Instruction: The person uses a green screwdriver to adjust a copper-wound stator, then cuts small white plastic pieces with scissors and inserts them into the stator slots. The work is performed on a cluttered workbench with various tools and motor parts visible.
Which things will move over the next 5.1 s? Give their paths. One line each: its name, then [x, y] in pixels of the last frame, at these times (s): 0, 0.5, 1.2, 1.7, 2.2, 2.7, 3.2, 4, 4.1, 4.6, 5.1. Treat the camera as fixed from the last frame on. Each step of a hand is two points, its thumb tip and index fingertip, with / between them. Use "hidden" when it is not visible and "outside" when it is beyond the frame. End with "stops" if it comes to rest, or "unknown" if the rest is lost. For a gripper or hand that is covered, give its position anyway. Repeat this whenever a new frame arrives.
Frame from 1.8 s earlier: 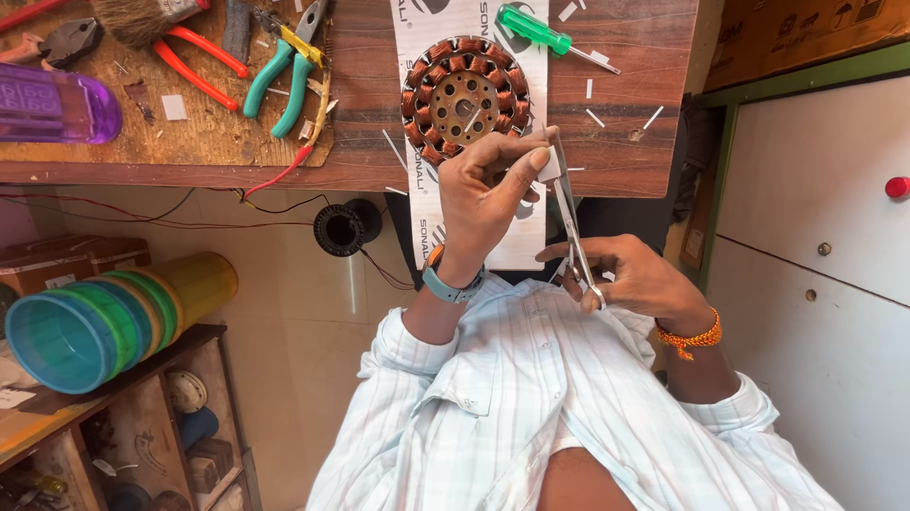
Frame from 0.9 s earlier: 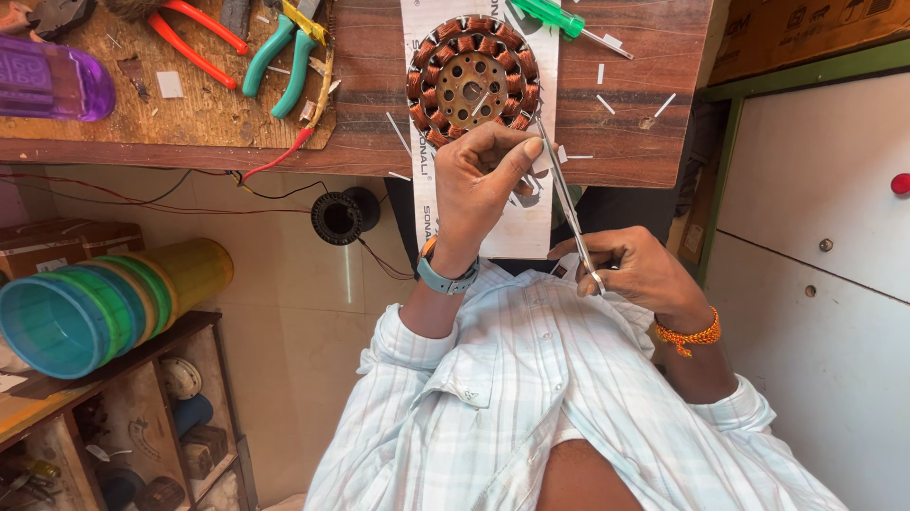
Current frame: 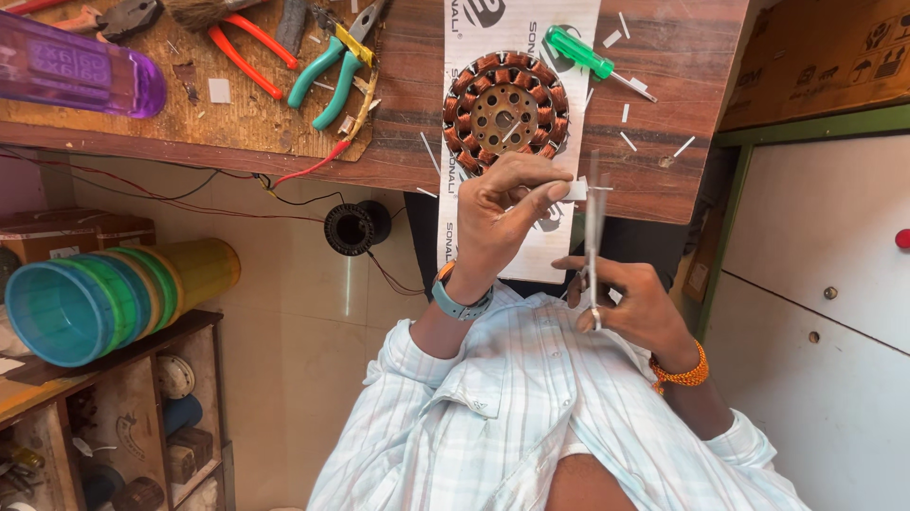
steel scissors: [593, 241] [577, 244] [703, 106] [650, 4] stops
small white plastic piece: [576, 189] [568, 191] [522, 211] [498, 249] [536, 239] [518, 246] [529, 237] [535, 239] [536, 237] [532, 243] [542, 213]
left hand: [558, 190]/[562, 174] [556, 191]/[560, 184] [506, 212]/[505, 207] [494, 245]/[493, 238] [529, 242]/[530, 232] [512, 248]/[510, 239] [522, 246]/[518, 234] [528, 242]/[529, 231] [530, 242]/[534, 231] [522, 248]/[531, 233] [516, 225]/[506, 207]
right hand: [571, 329]/[560, 264] [568, 321]/[564, 287] [682, 176]/[701, 129] [588, 171]/[582, 139] [546, 240]/[544, 233] [528, 254]/[527, 234] [539, 243]/[538, 226] [546, 241]/[542, 227] [547, 242]/[544, 228] [541, 242]/[539, 229] [559, 212]/[566, 199]

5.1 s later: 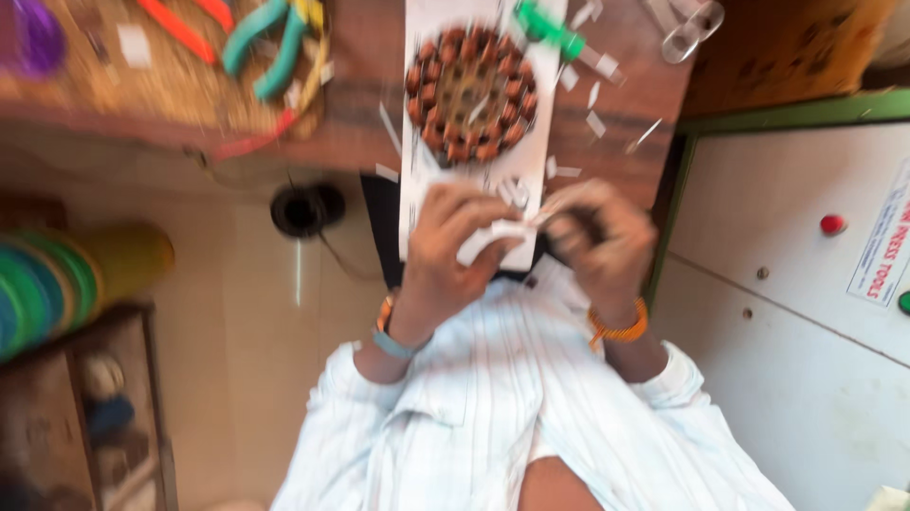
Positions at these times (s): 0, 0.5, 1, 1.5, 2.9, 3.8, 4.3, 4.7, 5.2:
small white plastic piece: [535, 224] [569, 195] [601, 193] [532, 137] hidden hidden hidden hidden hidden
copper-wound stator: [471, 95] [470, 141] [479, 128] [479, 126] [460, 122] [474, 122] [476, 126] [478, 113] [498, 113]
left hand: [509, 235]/[502, 216] [481, 178]/[469, 136] [493, 136]/[497, 130] [482, 156]/[476, 151] [438, 151]/[413, 136] [342, 199]/[400, 164] [490, 161]/[444, 90] [528, 188]/[499, 53] [467, 193]/[546, 84]
right hand: [554, 224]/[557, 212] [578, 192]/[584, 187] [609, 192]/[613, 185] [545, 136]/[546, 128] [531, 125]/[514, 121] [514, 124]/[494, 86] [560, 128]/[596, 119] [598, 125]/[613, 145] [613, 120]/[622, 148]

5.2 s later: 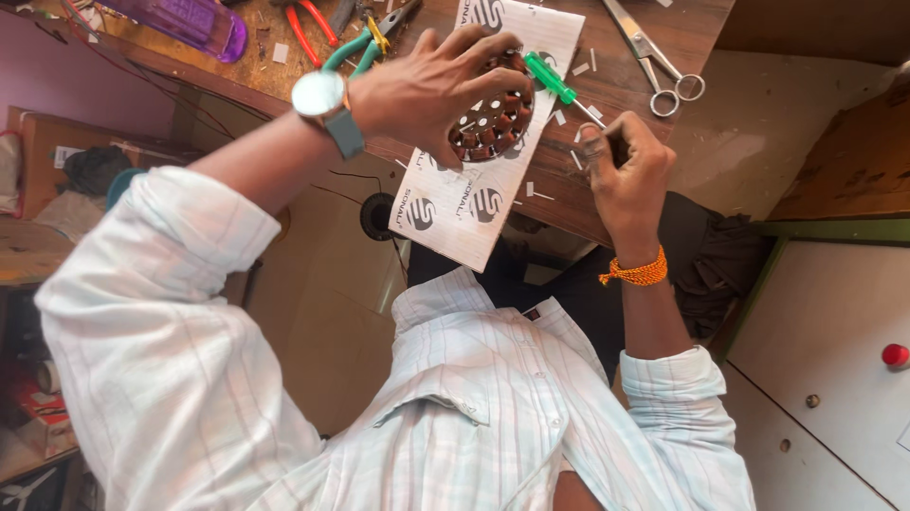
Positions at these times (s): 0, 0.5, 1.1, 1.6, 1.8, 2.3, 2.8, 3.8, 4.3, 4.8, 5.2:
copper-wound stator: [481, 105] [480, 116] [454, 105] stops
white SONALI cardboard sheet: [488, 128] [488, 128] [488, 128] [488, 128] [488, 128] [488, 128] [488, 128] [455, 129] [488, 131] stops
left hand: [450, 175]/[525, 82] [427, 176]/[522, 136] [419, 203]/[400, 160] [410, 212]/[407, 198] [405, 215]/[392, 193] [411, 213]/[376, 183] [395, 217]/[338, 195] [405, 210]/[403, 199] [481, 157]/[483, 145] [492, 144]/[490, 117] [489, 139]/[480, 122]
right hand: [582, 123]/[599, 155] [595, 120]/[609, 154] [593, 126]/[609, 158] [557, 122]/[580, 128] [548, 138]/[554, 155] [549, 143]/[563, 164] [555, 146]/[566, 167] [521, 125]/[532, 129] [552, 126]/[557, 130] [500, 147]/[505, 134] [496, 149]/[504, 139]

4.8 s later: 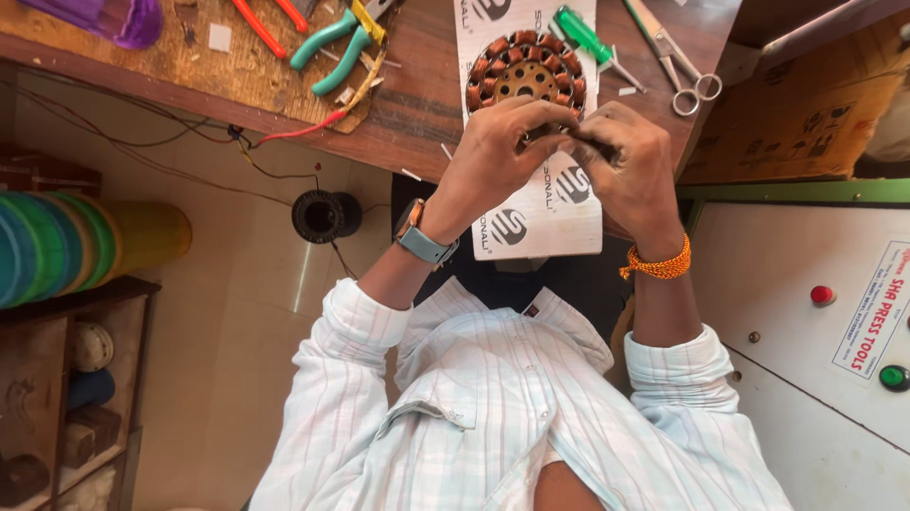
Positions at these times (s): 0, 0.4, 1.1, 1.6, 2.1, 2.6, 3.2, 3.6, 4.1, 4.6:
small white plastic piece: [567, 132] [560, 136] [562, 172] [563, 154] [563, 143] hidden hidden hidden hidden hidden
left hand: [571, 139]/[575, 111] [561, 134]/[556, 115] [522, 172]/[519, 149] [538, 172]/[530, 134] [539, 165]/[530, 137] [559, 158]/[545, 135] [561, 152]/[544, 127] stops
right hand: [567, 142]/[573, 128] [566, 144]/[571, 133] [569, 166]/[579, 175] [566, 155]/[574, 155] [571, 147]/[574, 138] [572, 143]/[568, 130] [566, 141]/[572, 129] [567, 142]/[577, 130] [568, 139]/[577, 125] [563, 137]/[570, 122]

